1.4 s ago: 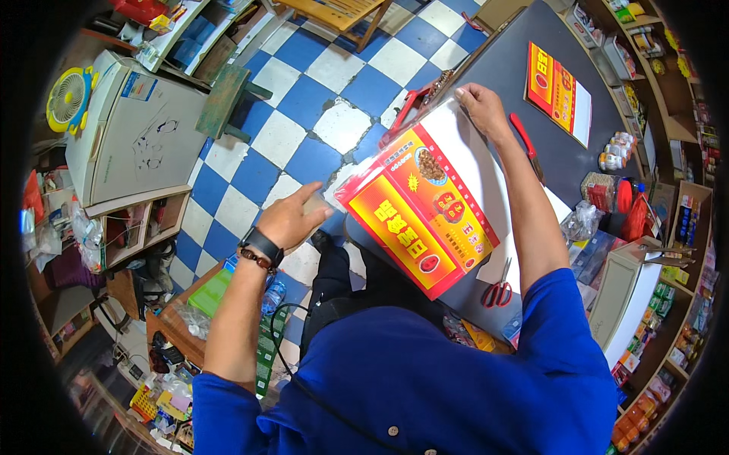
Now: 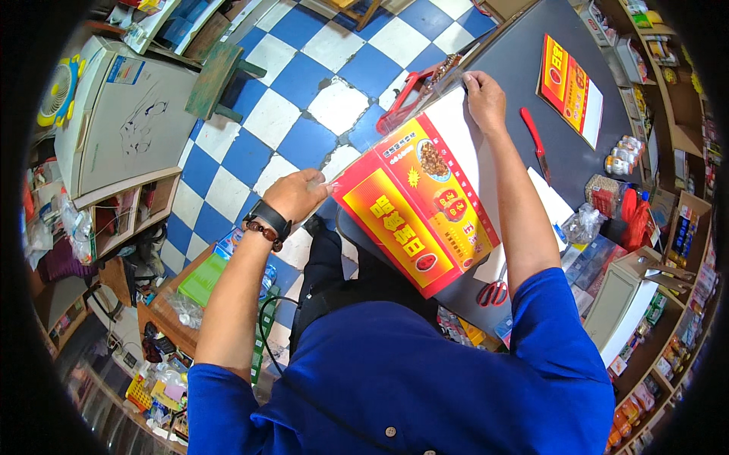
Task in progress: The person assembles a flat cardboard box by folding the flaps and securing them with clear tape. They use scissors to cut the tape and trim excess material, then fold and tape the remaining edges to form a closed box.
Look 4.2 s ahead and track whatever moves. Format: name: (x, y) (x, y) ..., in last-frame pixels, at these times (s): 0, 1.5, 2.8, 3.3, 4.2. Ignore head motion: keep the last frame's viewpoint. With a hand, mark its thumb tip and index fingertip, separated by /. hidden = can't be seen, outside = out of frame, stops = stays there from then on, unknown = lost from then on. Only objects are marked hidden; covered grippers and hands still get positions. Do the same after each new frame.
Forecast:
roll of clear tape: hidden hidden (303, 230) (310, 214) (319, 222)
left hand: (331, 189)/(317, 180) (332, 186)/(318, 179) (319, 214)/(319, 211) (330, 191)/(327, 188) (334, 199)/(329, 183)
right hand: (469, 76)/(466, 76) (468, 77)/(475, 71) (469, 90)/(471, 75) (468, 97)/(480, 84) (388, 141)/(404, 111)

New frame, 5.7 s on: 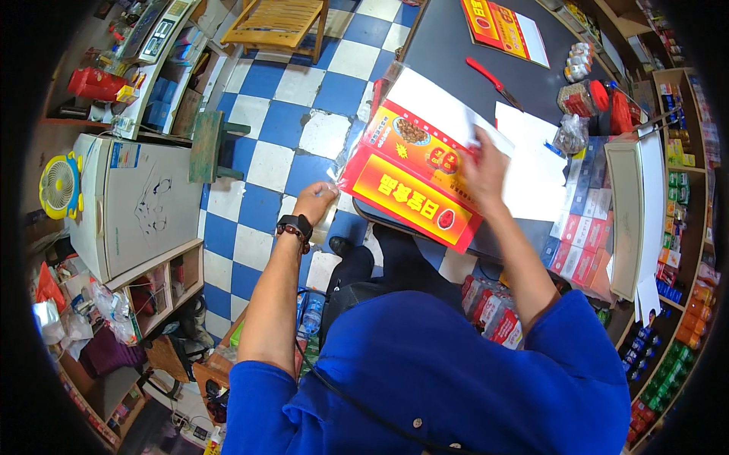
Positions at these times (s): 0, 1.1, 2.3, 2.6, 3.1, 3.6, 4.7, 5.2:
roll of clear tape: hidden (328, 229) (333, 232) (333, 234) (332, 240) (501, 256) (575, 263) (575, 263)
red-handled scissors: (474, 142) (379, 132) (355, 213) (362, 230) (516, 196) (526, 224) stops
left hand: (336, 192)/(335, 193) (333, 200)/(335, 201) (340, 203)/(342, 208) (314, 227)/(312, 228) (327, 224)/(339, 210) (502, 264)/(516, 241) (579, 264)/(579, 232) (361, 154)/(351, 138)
right hand: (464, 155)/(478, 133) (380, 148)/(386, 127) (348, 223)/(355, 215) (355, 245)/(359, 223) (514, 204)/(522, 191) (520, 262)/(531, 245) (600, 275)/(608, 274) (507, 208)/(511, 200)

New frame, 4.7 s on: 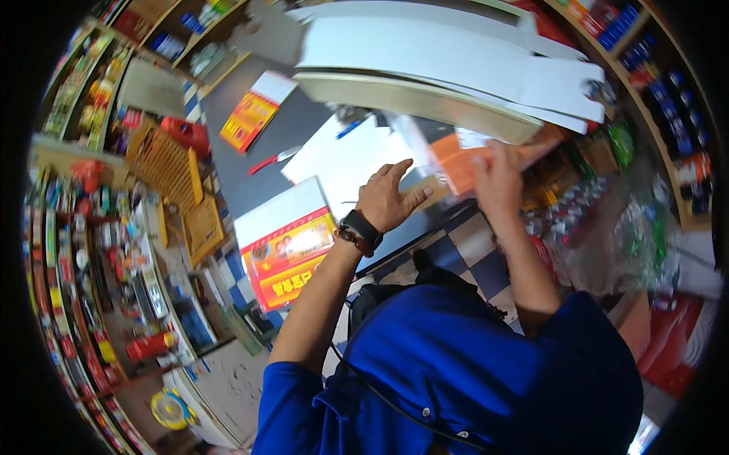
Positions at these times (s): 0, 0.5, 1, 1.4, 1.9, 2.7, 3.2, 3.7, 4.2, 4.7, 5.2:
large flattened red, yellow and white cardboard box: (287, 241) (294, 242) (313, 236) (306, 242) (264, 233) (263, 203) (276, 231) (290, 242) (306, 249) (306, 240) (307, 247)
left hand: (427, 192)/(406, 165) (254, 284)/(249, 279) (275, 289)/(277, 287) (256, 291)/(258, 286) (237, 286)/(236, 283) (168, 253)/(122, 220) (215, 253)/(207, 230) (219, 226)/(222, 225) (248, 214)/(251, 214) (249, 205)/(251, 205) (252, 215)/(254, 214)
right hand: (480, 160)/(490, 144) (307, 244)/(303, 237) (266, 216)/(263, 208) (252, 210)/(251, 200) (238, 260)/(226, 238) (297, 178)/(292, 151) (302, 191)/(295, 171) (286, 186)/(285, 180) (263, 205)/(252, 183) (263, 195)/(267, 188) (269, 198)/(271, 196)

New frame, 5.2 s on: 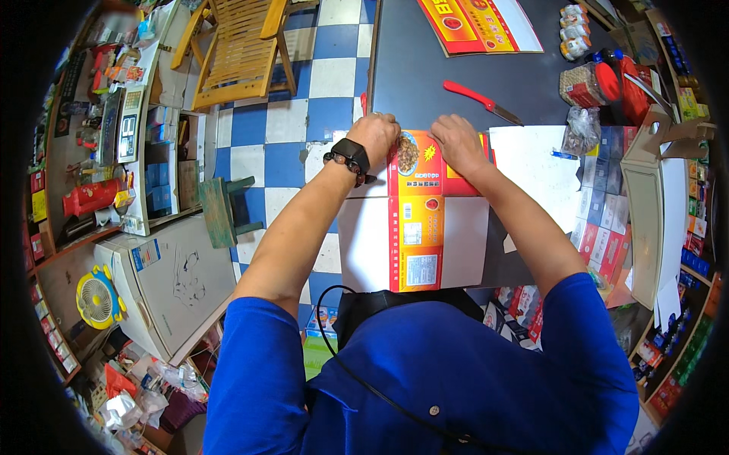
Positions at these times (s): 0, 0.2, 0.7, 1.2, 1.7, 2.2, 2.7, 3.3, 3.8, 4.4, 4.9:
large flattened red, yellow and white cardboard box: (415, 207) (413, 210) (413, 208) (402, 206) (400, 204) stops
left hand: (391, 134)/(391, 133) (392, 142)/(394, 138) (386, 177)/(392, 154) (330, 140)/(335, 128) (307, 149)/(308, 145) (323, 142)/(322, 129) (328, 133)/(327, 127) (330, 147)/(332, 138) (337, 124)/(328, 135) (331, 139)/(342, 137) (334, 129)/(343, 130)
right hand: (434, 134)/(439, 135) (438, 140)/(436, 138) (419, 160)/(413, 138) (373, 156)/(361, 131) (375, 158)/(359, 134) (375, 159)/(356, 137) (351, 149)/(339, 130) stops

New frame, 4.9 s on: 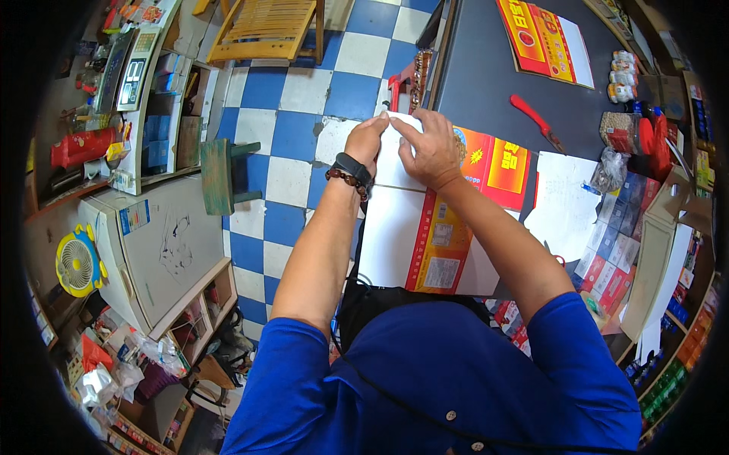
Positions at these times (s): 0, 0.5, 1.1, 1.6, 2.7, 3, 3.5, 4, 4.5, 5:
large flattened red, yellow and white cardboard box: (444, 205) (444, 207) (469, 212) (605, 266) (589, 352) (583, 348) (564, 334) (565, 337) (560, 335) (568, 330)
left hand: (387, 113)/(395, 116) (388, 105)/(379, 103) (529, 154)/(506, 151) (663, 221)/(640, 201) (638, 310)/(613, 282) (635, 295)/(605, 278) (615, 302)/(583, 293) (613, 301)/(584, 295) (604, 308)/(584, 297) (592, 311)/(579, 299)
right hand: (408, 139)/(398, 118) (436, 163)/(434, 143) (532, 188)/(527, 183) (647, 236)/(645, 221) (640, 324)/(652, 330) (634, 326)/(650, 323) (630, 283)/(626, 277) (617, 300)/(619, 285) (619, 289)/(599, 280) (640, 278)/(624, 268)

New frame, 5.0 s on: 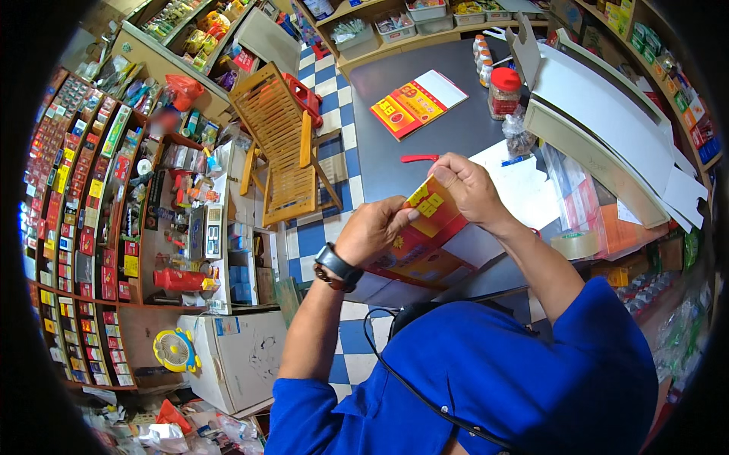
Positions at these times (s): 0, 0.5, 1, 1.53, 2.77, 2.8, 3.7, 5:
large flattened red, yellow and white cardboard box: (421, 241) (386, 199) (394, 217) (333, 305) (389, 243) (396, 243) (392, 295) (385, 199)
left hand: (415, 215)/(410, 217) (296, 210)/(305, 197) (299, 252)/(300, 227) (314, 300)/(302, 290) (308, 266)/(324, 251) (312, 266)/(329, 251) (294, 279)/(299, 258) (300, 264)/(312, 247)
right hand: (436, 166)/(434, 175) (501, 137)/(501, 116) (517, 178)/(507, 158) (375, 316)/(361, 318) (546, 249)/(528, 230) (539, 251)/(524, 229) (533, 307)/(528, 279) (556, 261)/(566, 209)

